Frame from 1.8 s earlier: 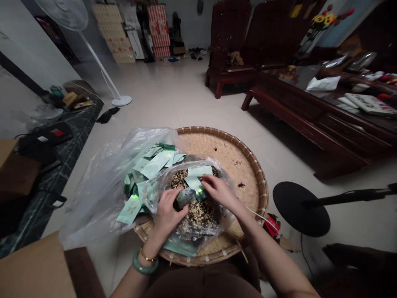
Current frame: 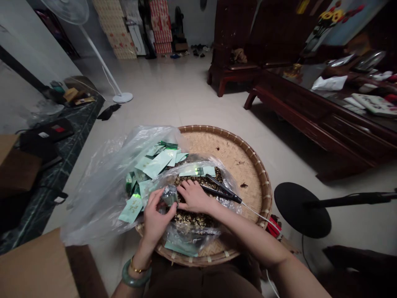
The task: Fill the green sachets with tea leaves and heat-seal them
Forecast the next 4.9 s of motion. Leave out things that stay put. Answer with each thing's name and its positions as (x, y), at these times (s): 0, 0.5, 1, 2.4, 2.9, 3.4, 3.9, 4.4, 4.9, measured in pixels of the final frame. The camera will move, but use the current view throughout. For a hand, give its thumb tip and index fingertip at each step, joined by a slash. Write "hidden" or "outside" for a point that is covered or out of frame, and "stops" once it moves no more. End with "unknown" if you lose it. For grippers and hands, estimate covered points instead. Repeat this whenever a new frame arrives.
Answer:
green foil sachet: (169, 198) (168, 198) (170, 197) (186, 197) (184, 197) (185, 199) (184, 200) (184, 199) (185, 196)
left hand: (173, 200)/(168, 190) (172, 200)/(167, 190) (174, 199)/(169, 188) (189, 200)/(186, 184) (189, 200)/(184, 183) (188, 201)/(186, 187) (188, 204)/(186, 184) (187, 207)/(188, 182) (190, 200)/(187, 182)
right hand: (175, 204)/(177, 189) (176, 210)/(178, 194) (184, 189)/(185, 187) (210, 170)/(194, 173) (201, 189)/(186, 184) (201, 190)/(180, 187) (193, 200)/(185, 193) (193, 198)/(189, 198) (203, 191)/(195, 189)

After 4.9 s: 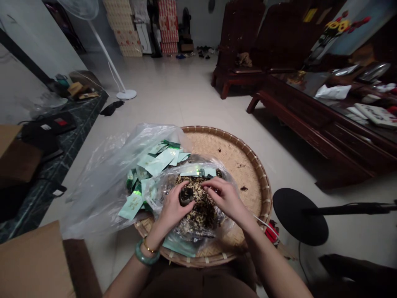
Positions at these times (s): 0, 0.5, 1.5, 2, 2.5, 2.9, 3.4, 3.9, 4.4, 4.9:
green foil sachet: (185, 196) (185, 200) (189, 199) (193, 199) (190, 210) (192, 203) (190, 202) (196, 206) (195, 208) (194, 209)
black handheld heat sealer: (228, 193) (228, 193) (228, 193) (228, 193) (228, 193) (228, 193) (221, 185) (212, 199) stops
left hand: (191, 201)/(189, 182) (190, 202)/(188, 182) (191, 202)/(195, 193) (193, 193)/(187, 192) (195, 195)/(191, 197) (202, 203)/(201, 198) (200, 200)/(199, 194) (205, 209)/(203, 204) stops
right hand: (204, 192)/(197, 189) (191, 197)/(185, 198) (192, 201)/(192, 202) (195, 195)/(198, 187) (193, 195)/(196, 196) (203, 190)/(202, 185) (218, 191)/(218, 178) (212, 208)/(203, 193) (211, 204)/(202, 196) (212, 203)/(206, 191)

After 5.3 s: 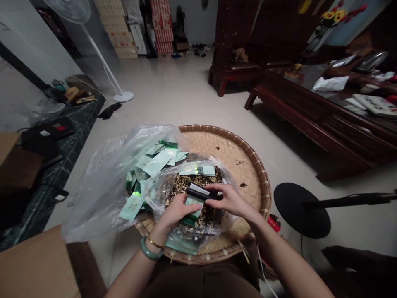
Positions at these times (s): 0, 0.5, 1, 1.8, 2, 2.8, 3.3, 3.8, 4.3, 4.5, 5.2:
green foil sachet: (194, 208) (195, 205) (194, 203) (190, 209) (194, 190) hidden hidden hidden hidden hidden hidden
green foil sachet: (190, 170) (190, 170) (190, 170) (190, 170) (190, 170) (187, 173) (190, 185) (196, 201) (194, 202) (194, 202) (199, 194)
black handheld heat sealer: (207, 194) (207, 193) (216, 186) (230, 194) stops
left hand: (203, 206)/(200, 205) (203, 206)/(199, 206) (202, 204)/(200, 202) (191, 190)/(194, 194) (174, 180)/(184, 179) (176, 174)/(168, 160) (192, 186)/(190, 185) (197, 196)/(194, 199) (195, 197)/(195, 201) (194, 198)/(196, 194) (189, 197)/(191, 195)
right hand: (206, 201)/(201, 191) (209, 199)/(204, 191) (209, 189)/(208, 181) (196, 196)/(198, 195) (201, 179)/(203, 180) (195, 172)/(189, 167) (196, 186)/(196, 175) (199, 191)/(192, 183) (199, 192)/(195, 187) (199, 192)/(197, 193) (202, 198)/(202, 199)

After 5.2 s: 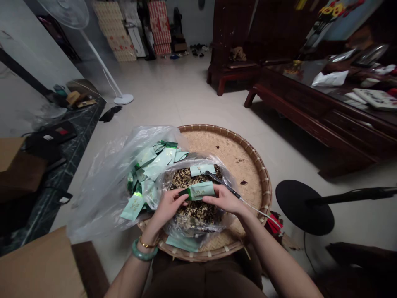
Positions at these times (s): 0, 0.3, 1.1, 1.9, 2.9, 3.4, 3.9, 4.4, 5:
green foil sachet: (198, 192) (195, 192) (181, 187) (177, 187) (190, 189) (186, 192) (188, 192) (185, 191) (188, 188)
left hand: (189, 195)/(191, 193) (184, 193)/(183, 178) (183, 192)/(181, 178) (180, 191)/(177, 178) (190, 194)/(189, 178) (189, 193)/(186, 176) (189, 194)/(187, 177) (189, 194)/(180, 174) (185, 193)/(187, 187)
right hand: (202, 195)/(202, 197) (203, 186)/(201, 198) (206, 213)/(203, 191) (192, 202)/(188, 189) (214, 163)/(201, 165) (209, 173)/(189, 171) (197, 185)/(184, 176) (192, 191)/(186, 173) (193, 192)/(188, 192)

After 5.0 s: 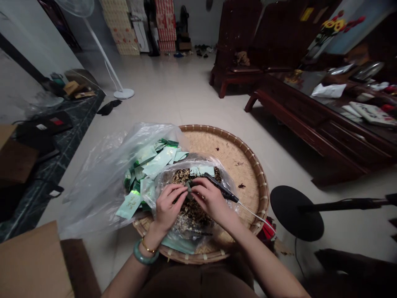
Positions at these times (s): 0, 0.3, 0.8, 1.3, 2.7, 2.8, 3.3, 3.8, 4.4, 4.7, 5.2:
green foil sachet: (188, 189) (188, 189) (183, 197) (192, 194) (178, 197) (178, 197) (185, 196) (186, 191) (187, 192) (187, 198) (187, 197)
left hand: (185, 194)/(188, 188) (186, 192)/(189, 188) (186, 198)/(189, 191) (194, 209)/(193, 202) (184, 200)/(182, 185) (185, 200)/(182, 183) (185, 200)/(188, 189) (185, 199)/(189, 196) (185, 199)/(190, 195) (184, 200)/(189, 195) (189, 198)/(188, 194)
right hand: (193, 193)/(188, 193) (194, 198)/(185, 196) (193, 198)/(186, 196) (193, 182)/(194, 184) (197, 199)/(193, 197) (197, 198)/(195, 196) (201, 184)/(199, 181) (195, 177)/(187, 179) (193, 199)/(188, 190) (193, 198)/(192, 199) (194, 198)/(194, 198)

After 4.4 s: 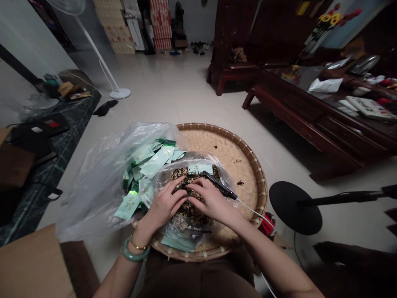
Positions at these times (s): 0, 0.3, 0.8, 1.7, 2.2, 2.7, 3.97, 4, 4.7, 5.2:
green foil sachet: (185, 191) (185, 197) (185, 196) (190, 199) (191, 200) (188, 199) (190, 202) stops
black handheld heat sealer: (223, 189) (223, 189) (223, 189) (223, 189) (218, 184) (218, 180) (209, 189) stops
left hand: (183, 198)/(188, 194) (183, 199)/(187, 194) (187, 197)/(187, 193) (194, 210)/(195, 199) (198, 201)/(197, 197) (196, 199)/(195, 196) (191, 185)/(199, 192) (192, 186)/(200, 192) (194, 188)/(200, 196) (196, 190)/(200, 198)
right hand: (191, 198)/(186, 189) (191, 197)/(191, 198) (192, 197)/(192, 196) (191, 183)/(196, 191) (206, 183)/(205, 178) (218, 187)/(216, 176) (207, 193)/(202, 187) stops

